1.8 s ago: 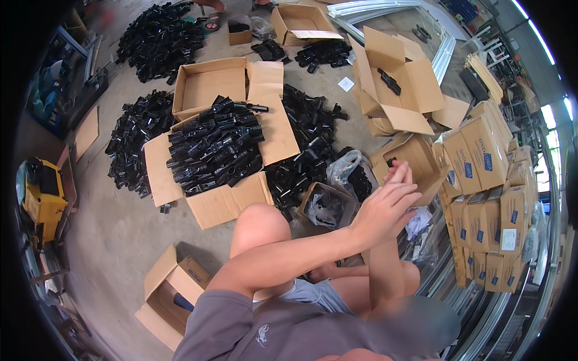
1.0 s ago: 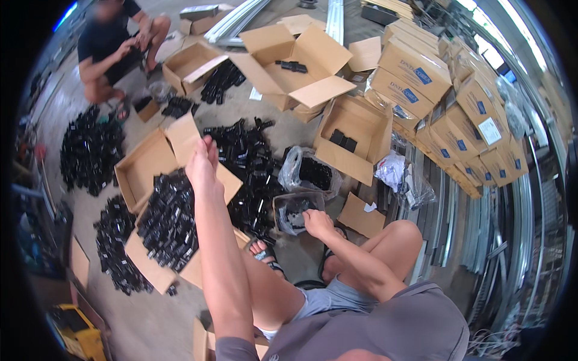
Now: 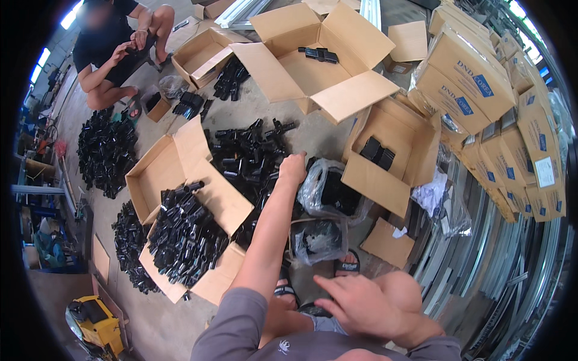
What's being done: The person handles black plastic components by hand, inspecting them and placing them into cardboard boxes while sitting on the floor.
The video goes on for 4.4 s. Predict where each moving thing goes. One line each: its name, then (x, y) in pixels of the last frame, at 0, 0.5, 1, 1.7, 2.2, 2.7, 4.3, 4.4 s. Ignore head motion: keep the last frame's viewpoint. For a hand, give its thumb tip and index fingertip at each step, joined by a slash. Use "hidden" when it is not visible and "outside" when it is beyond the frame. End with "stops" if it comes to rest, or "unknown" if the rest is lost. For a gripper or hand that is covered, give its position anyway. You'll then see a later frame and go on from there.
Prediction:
black pipe joint bracket: hidden (317, 160) (306, 142) (299, 136) (321, 184) (340, 227) (360, 218) (360, 218)
left hand: (301, 168)/(301, 154) (310, 163)/(312, 155) (311, 148)/(299, 140) (304, 139)/(291, 140) (323, 195)/(307, 175) (342, 230)/(336, 219) (362, 242)/(365, 218) (362, 242)/(365, 219)
right hand: (322, 302)/(320, 278) (347, 294)/(346, 263) (343, 303)/(341, 272) (342, 299)/(341, 269) (352, 237)/(372, 196) (358, 222)/(349, 221) (389, 201)/(380, 189) (388, 201)/(380, 188)

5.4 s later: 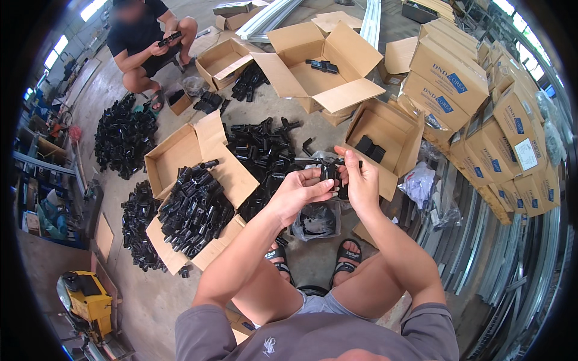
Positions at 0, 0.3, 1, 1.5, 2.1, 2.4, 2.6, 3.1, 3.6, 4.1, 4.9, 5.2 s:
black pipe joint bracket: (329, 170) (314, 163) (304, 157) (313, 159) (313, 159) (312, 161) (309, 161) (310, 171) (313, 169) (308, 167) (320, 168) (324, 172)
left hand: (332, 181)/(334, 178) (318, 178)/(318, 175) (297, 173)/(295, 166) (302, 176)/(299, 169) (303, 179)/(299, 170) (301, 178)/(296, 172) (301, 177)/(296, 169) (304, 184)/(300, 169) (308, 186)/(302, 175) (308, 186)/(302, 167) (319, 175)/(316, 162) (321, 177)/(321, 169)
right hand: (347, 152)/(337, 150) (357, 150)/(350, 143) (333, 188)/(341, 182) (334, 188)/(343, 186) (331, 187)/(338, 185) (333, 178)/(332, 173) (327, 167)/(325, 161) (330, 173)/(332, 166) (322, 175)/(320, 171) (321, 178)/(316, 171) (337, 159)/(329, 161) (343, 155)/(340, 151)

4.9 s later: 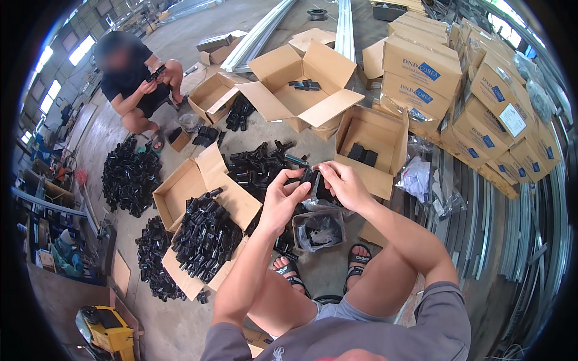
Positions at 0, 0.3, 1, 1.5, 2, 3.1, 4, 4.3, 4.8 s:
black pipe joint bracket: (309, 178) (313, 181) (284, 157) (282, 157) (287, 155) (311, 171) stops
left hand: (308, 184)/(304, 173) (310, 186)/(310, 179) (277, 166)/(282, 161) (278, 167)/(280, 161) (280, 166)/(282, 162) (314, 187)/(305, 179) (313, 190)/(301, 179) stops
right hand: (322, 167)/(317, 171) (326, 162)/(325, 160) (320, 229)/(319, 228) (320, 241)/(321, 237) (313, 205)/(316, 205) (319, 176)/(321, 169) (323, 180)/(321, 172) stops

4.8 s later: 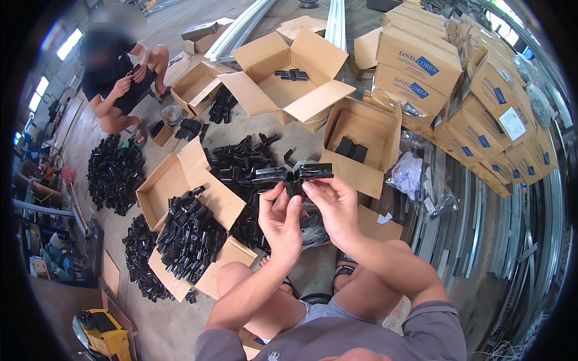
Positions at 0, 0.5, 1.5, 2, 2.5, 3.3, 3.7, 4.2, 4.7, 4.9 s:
black pipe joint bracket: (294, 177) (292, 177) (292, 175) (291, 174) (293, 174) (299, 174) (299, 175) (295, 177) (257, 177) (259, 177)
left hand: (296, 197)/(283, 184) (295, 197)/(283, 183) (295, 194)/(282, 182) (293, 193)/(282, 180) (296, 193)/(284, 181) (302, 193)/(291, 183) (303, 193)/(293, 183) (300, 196)/(288, 183) (259, 190)/(254, 184) (260, 189)/(255, 183)
right hand: (307, 187)/(307, 176) (307, 186)/(306, 176) (305, 183)/(305, 174) (304, 181)/(304, 173) (306, 182)/(306, 176) (312, 181)/(310, 172) (313, 182)/(312, 174) (310, 185)/(309, 179) (330, 170)/(328, 168) (363, 150)/(361, 148)

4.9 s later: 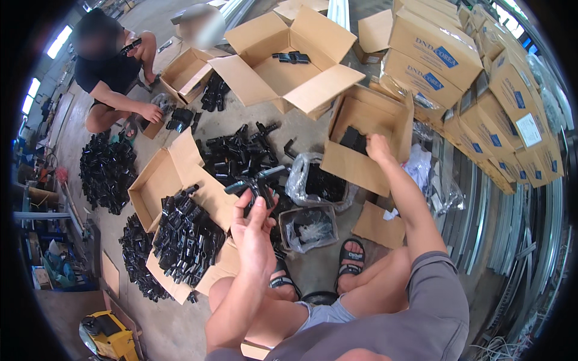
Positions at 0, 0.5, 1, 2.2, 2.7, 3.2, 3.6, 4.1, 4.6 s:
black pipe joint bracket: (257, 185) (278, 186) (286, 186) (317, 211) (323, 203) (325, 209) (330, 222) (328, 216) (324, 219)
black joint clamp plate: (368, 147) (363, 145) (366, 138) (319, 193) (349, 182) (358, 193) (352, 205) (344, 205) (340, 211)
left hand: (259, 200)/(253, 191) (279, 200)/(271, 192) (286, 199)/(277, 191) (318, 230)/(313, 208) (339, 234)/(338, 215) (340, 240)/(338, 229) (339, 248)/(319, 236) (339, 246)/(328, 224) (329, 245)/(320, 230)
right hand: (368, 141)/(366, 139) (367, 140)/(362, 136) (364, 134)/(365, 134) (333, 220)/(323, 204) (332, 212)/(328, 200) (340, 222)/(337, 201) (361, 200)/(339, 190) (358, 201)/(341, 185) (347, 207)/(352, 174)

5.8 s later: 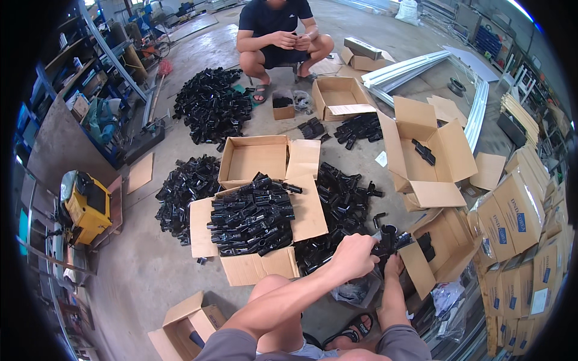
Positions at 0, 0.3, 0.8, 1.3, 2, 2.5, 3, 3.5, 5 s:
black pipe joint bracket: (385, 243) (388, 238) (394, 234) (389, 230) (392, 238) (393, 242) (401, 251) (401, 237) (385, 210)
black joint clamp plate: (396, 244) (400, 240) (408, 237) (403, 230) (403, 237) (405, 243) (406, 244) (400, 231) (394, 212)
left hand: (374, 260)/(373, 244) (380, 257)/(376, 240) (388, 256)/(386, 238) (390, 254)/(386, 238) (386, 259)/(382, 244) (387, 263)/(386, 248) (389, 254)/(392, 243) (390, 247)/(396, 247) (392, 237)/(389, 225)
right hand: (391, 256)/(395, 252) (391, 261)/(394, 256) (403, 256)/(405, 257) (398, 252)/(401, 248) (393, 256)/(396, 249) (398, 259)/(394, 251) (398, 255)/(393, 249) (401, 247)/(396, 241) (413, 235)/(414, 227)

